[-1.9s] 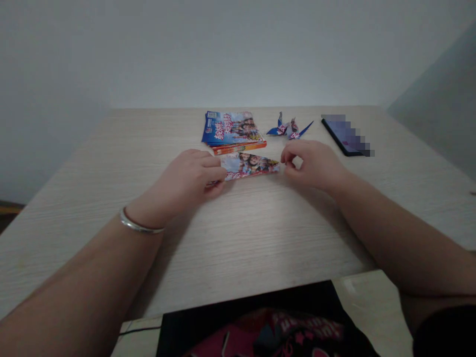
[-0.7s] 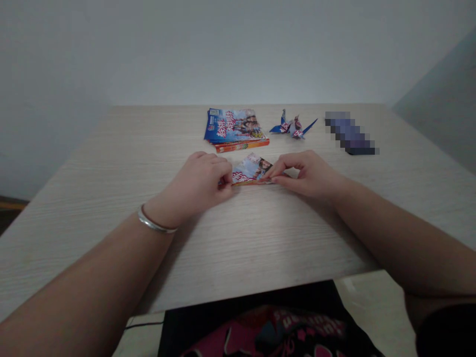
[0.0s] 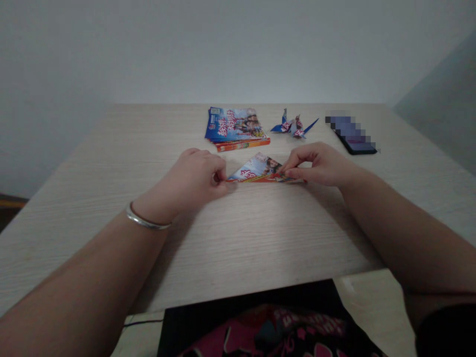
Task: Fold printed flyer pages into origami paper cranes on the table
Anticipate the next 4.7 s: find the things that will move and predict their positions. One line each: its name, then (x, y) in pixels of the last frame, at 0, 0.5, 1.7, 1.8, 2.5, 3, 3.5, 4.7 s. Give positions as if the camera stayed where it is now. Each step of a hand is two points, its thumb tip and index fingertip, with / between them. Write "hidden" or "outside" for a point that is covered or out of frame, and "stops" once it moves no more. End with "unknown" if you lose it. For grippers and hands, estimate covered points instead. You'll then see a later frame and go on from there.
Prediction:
partly folded colorful flyer sheet: (260, 170) (263, 168) (248, 178) (246, 177) (237, 178) stops
left hand: (230, 182)/(218, 185) (212, 176)/(212, 178) (241, 189)/(237, 180) (239, 188)/(237, 181) (241, 191)/(235, 180) (251, 201)/(243, 186) (245, 192)/(244, 189) (237, 186)/(235, 184)
right hand: (282, 177)/(286, 177) (287, 170)/(292, 170) (259, 182)/(252, 164) (260, 180)/(250, 163) (261, 192)/(261, 183) (264, 186)/(263, 186) (266, 189)/(268, 191) (263, 184)/(259, 181)

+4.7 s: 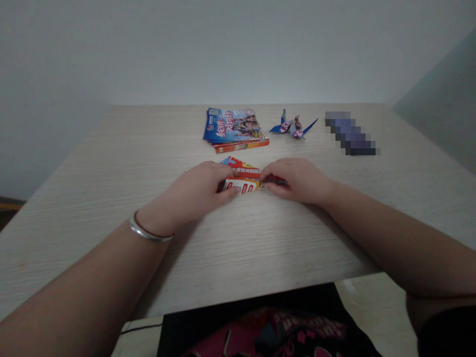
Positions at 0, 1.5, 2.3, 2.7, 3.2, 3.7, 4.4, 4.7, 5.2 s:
partly folded colorful flyer sheet: (238, 177) (232, 172) (228, 170) (228, 170) (228, 168) (231, 168) (227, 168) (224, 168) (219, 175)
left hand: (240, 189)/(237, 187) (226, 190)/(232, 186) (252, 204)/(251, 176) (251, 207)/(250, 178) (250, 209)/(248, 179) (251, 208)/(249, 180) (252, 209)/(257, 181) stops
right hand: (266, 186)/(262, 183) (258, 181)/(254, 180) (262, 179)/(254, 180) (267, 175)/(265, 175) (261, 177)/(269, 182) (274, 181)/(283, 186) (263, 179)/(268, 181) (262, 180)/(258, 181) (263, 176)/(259, 178)

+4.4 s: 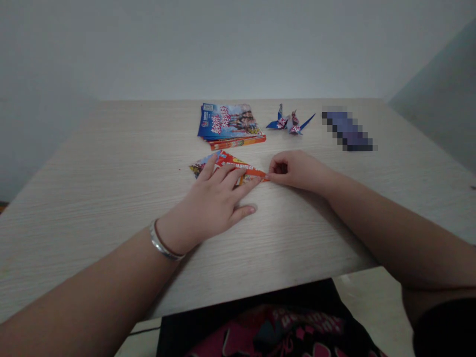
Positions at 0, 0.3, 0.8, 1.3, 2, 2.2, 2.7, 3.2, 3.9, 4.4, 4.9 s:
partly folded colorful flyer sheet: (228, 167) (226, 167) (220, 174) (216, 176) stops
left hand: (256, 209)/(260, 179) (257, 210)/(257, 178) (257, 209)/(257, 177) (257, 209)/(257, 177) (257, 208)/(258, 176) (258, 207)/(258, 177) (253, 199)/(258, 176) stops
right hand: (266, 177)/(270, 179) (266, 179)/(261, 180) (266, 175)/(261, 177) (267, 172)/(264, 175) (263, 171)/(261, 174) (264, 170)/(261, 173) (267, 171)/(263, 174) (265, 175)/(259, 175) (266, 173)/(263, 176) (273, 169)/(270, 172) (267, 174)/(262, 176)

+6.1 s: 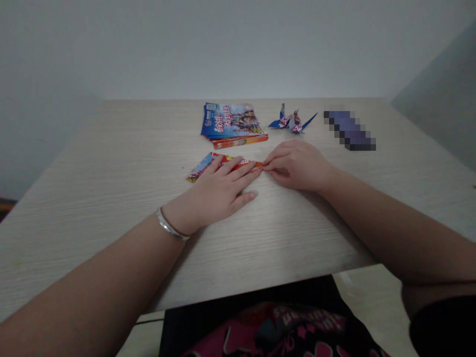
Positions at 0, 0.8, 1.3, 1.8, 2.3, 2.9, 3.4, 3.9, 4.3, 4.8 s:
partly folded colorful flyer sheet: (223, 166) (236, 157) (242, 157) (241, 159) (245, 162) stops
left hand: (256, 194)/(259, 171) (252, 193)/(255, 169) (239, 197)/(244, 176) (240, 191)/(239, 182) (238, 176)/(242, 155) (237, 173)/(236, 177) (236, 175)/(234, 179) (236, 176)/(234, 178) (229, 177)/(235, 173) (239, 185)/(251, 181)
right hand: (269, 171)/(263, 173) (280, 164)/(276, 167) (284, 163)/(280, 167) (281, 165)/(279, 167) (264, 168)/(268, 171) (259, 167)/(265, 172) (259, 168)/(264, 171) (257, 169)/(262, 169) (257, 174)/(263, 171) (257, 173)/(263, 171)

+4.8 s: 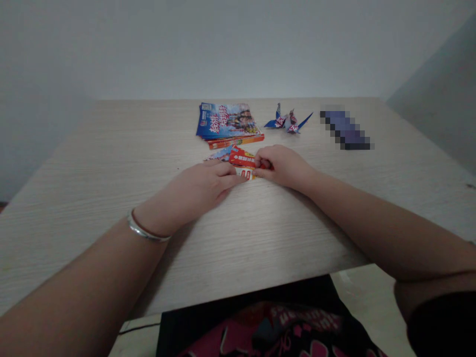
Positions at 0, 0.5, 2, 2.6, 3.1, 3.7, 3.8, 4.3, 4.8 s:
left hand: (233, 185)/(245, 181) (241, 192)/(247, 180) (244, 188)/(249, 181) (242, 186)/(245, 184) (242, 188)/(244, 183) (242, 187)/(243, 183) (243, 188)/(244, 183) (243, 189)/(248, 182) (234, 181)/(228, 187)
right hand: (252, 173)/(258, 171) (253, 171)/(258, 169) (251, 170)/(261, 169) (245, 173)/(258, 167) (261, 175)/(272, 164) (284, 173)/(292, 167) (289, 173)/(295, 168) (272, 173)/(268, 173) (277, 172)/(279, 175)

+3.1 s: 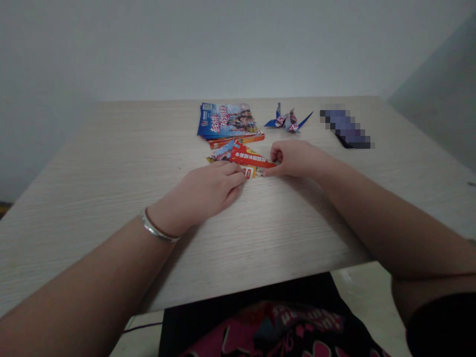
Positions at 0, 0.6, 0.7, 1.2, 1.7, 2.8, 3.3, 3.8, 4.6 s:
partly folded colorful flyer sheet: (240, 160) (241, 160) (241, 160) (240, 160) (246, 162) (248, 168) (242, 167) (231, 156) (245, 169)
left hand: (243, 187)/(244, 183) (243, 187)/(243, 183) (243, 188)/(245, 183) (244, 189)/(248, 182) (235, 181)/(229, 187) (250, 170)/(241, 175) (239, 170)/(231, 177) (227, 156)/(222, 163) (243, 173)/(239, 175)
right hand: (261, 175)/(272, 164) (284, 173)/(291, 167) (289, 173)/(294, 167) (272, 173)/(268, 173) (277, 172)/(278, 175) (255, 172)/(253, 173) (269, 172)/(270, 170) (285, 156)/(285, 154) (252, 171)/(252, 176)

